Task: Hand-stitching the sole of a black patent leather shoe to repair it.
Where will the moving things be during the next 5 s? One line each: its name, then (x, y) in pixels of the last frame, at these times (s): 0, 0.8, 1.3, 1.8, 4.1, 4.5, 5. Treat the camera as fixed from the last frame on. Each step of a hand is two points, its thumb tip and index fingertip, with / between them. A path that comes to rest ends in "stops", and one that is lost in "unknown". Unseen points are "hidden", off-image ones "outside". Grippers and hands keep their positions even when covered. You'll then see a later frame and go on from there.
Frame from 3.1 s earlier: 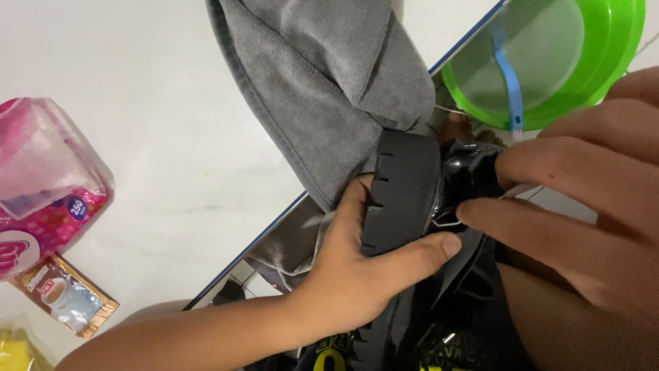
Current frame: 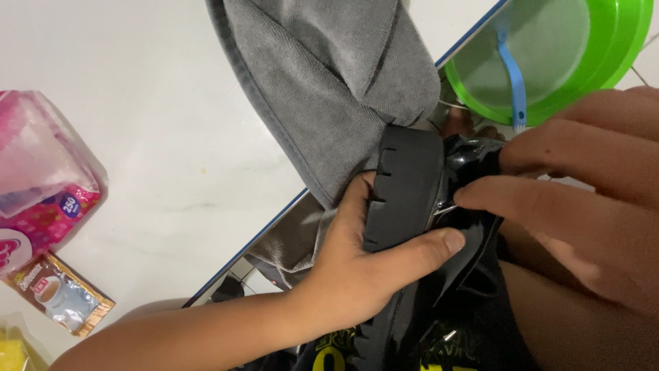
thin hooked metal tool: hidden (452, 202) (452, 200) (452, 203) (457, 217) (458, 214) (456, 221)

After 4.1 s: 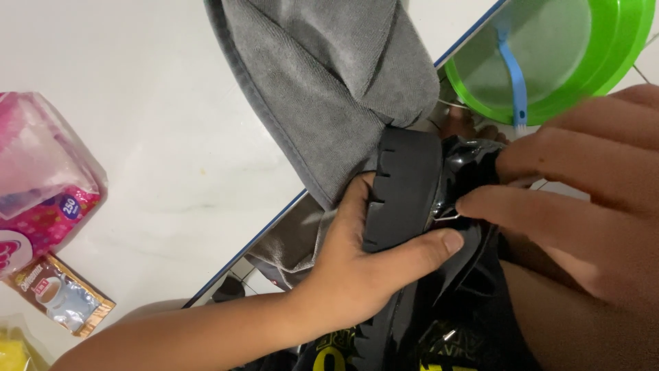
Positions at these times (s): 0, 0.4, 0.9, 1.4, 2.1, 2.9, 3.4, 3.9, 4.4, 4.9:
right hand: (516, 289)/(488, 179) (460, 291)/(450, 203) (454, 286)/(453, 203) (460, 289)/(453, 199) (459, 279)/(453, 199) (464, 274)/(456, 201) (459, 276)/(457, 198) (465, 292)/(456, 199) (459, 280)/(457, 197) (462, 283)/(458, 194)

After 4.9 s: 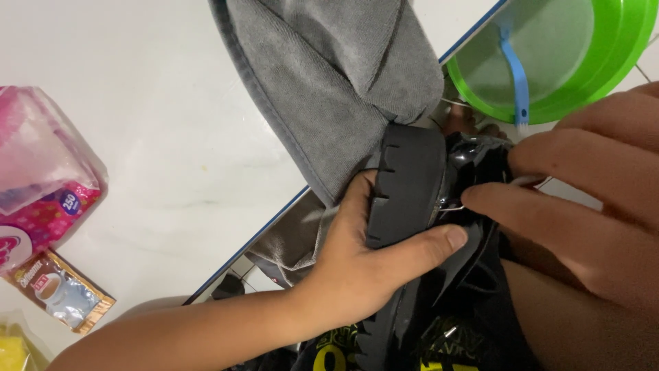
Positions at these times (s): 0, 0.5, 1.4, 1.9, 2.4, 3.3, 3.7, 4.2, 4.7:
right hand: (465, 279)/(461, 190) (471, 281)/(460, 192) (473, 283)/(460, 194) (468, 276)/(461, 194) (471, 283)/(463, 189) (466, 271)/(459, 201) (465, 267)/(459, 201) (473, 273)/(463, 202) (466, 254)/(462, 201)

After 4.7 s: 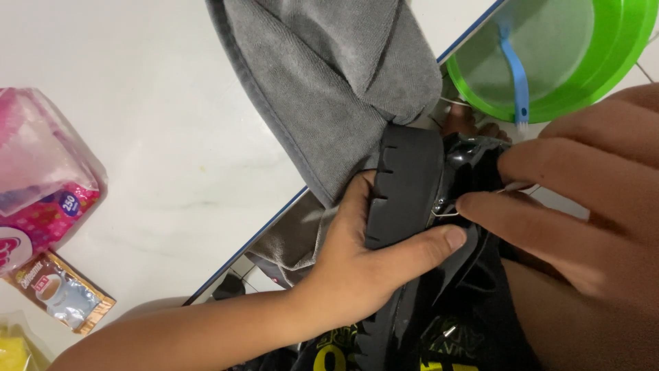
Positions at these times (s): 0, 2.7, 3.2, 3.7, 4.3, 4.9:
thin hooked metal tool: (455, 213) hidden (450, 205) (452, 204) (451, 201) (462, 217)

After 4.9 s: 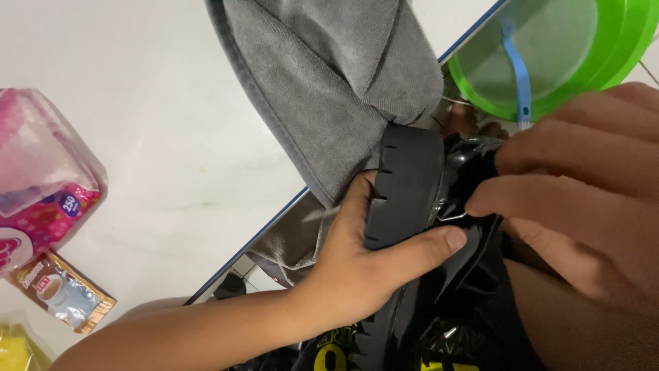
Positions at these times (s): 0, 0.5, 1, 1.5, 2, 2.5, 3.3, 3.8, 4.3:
black patent leather shoe: (426, 286) (427, 287) (427, 288) (428, 289) (434, 296) (434, 297) (435, 297) (431, 294) (415, 296)
thin hooked metal tool: (461, 215) (459, 208) (460, 209) (466, 211) (470, 216) (465, 222) (467, 216) (481, 210) (580, 274)
left hand: (452, 234)/(417, 195) (452, 235)/(418, 197) (452, 234)/(418, 195) (457, 236)/(420, 196) (460, 242)/(420, 196) (460, 246)/(418, 196) (461, 245)/(419, 196) (459, 240)/(423, 191) (449, 238)/(462, 196)
right hand: (479, 231)/(462, 197) (463, 264)/(467, 195) (466, 280)/(461, 197) (474, 289)/(465, 194) (485, 256)/(473, 203) (487, 280)/(470, 208) (477, 267)/(466, 200) (526, 220)/(493, 196) (616, 267)/(564, 254)

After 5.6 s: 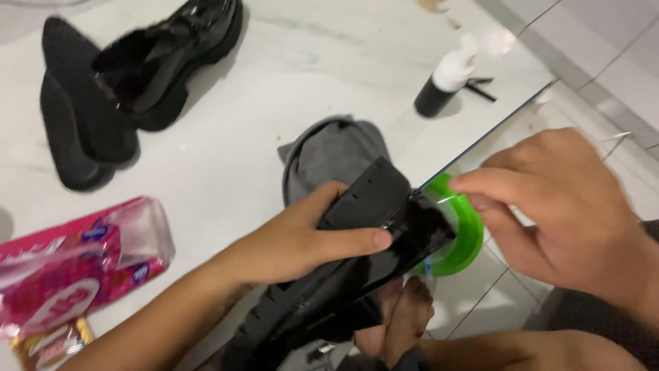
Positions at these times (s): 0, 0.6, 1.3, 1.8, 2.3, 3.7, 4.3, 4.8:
black patent leather shoe: (338, 270) (301, 239) (312, 232) (316, 226) (311, 228) stops
thin hooked metal tool: (455, 196) (455, 138) (393, 185) (380, 196) (375, 190) (382, 196) hidden hidden
left hand: (383, 234)/(369, 211) (359, 204)/(353, 192) (354, 209)/(344, 197) (351, 206)/(344, 196) (352, 206)/(344, 196) (351, 207)/(345, 196) (350, 205)/(341, 194) (350, 208)/(338, 196)
right hand: (475, 189)/(454, 180) (436, 141)/(418, 151) (411, 184)/(399, 176) (399, 207)/(381, 190) (393, 181)/(378, 185) (397, 193)/(385, 188) unknown

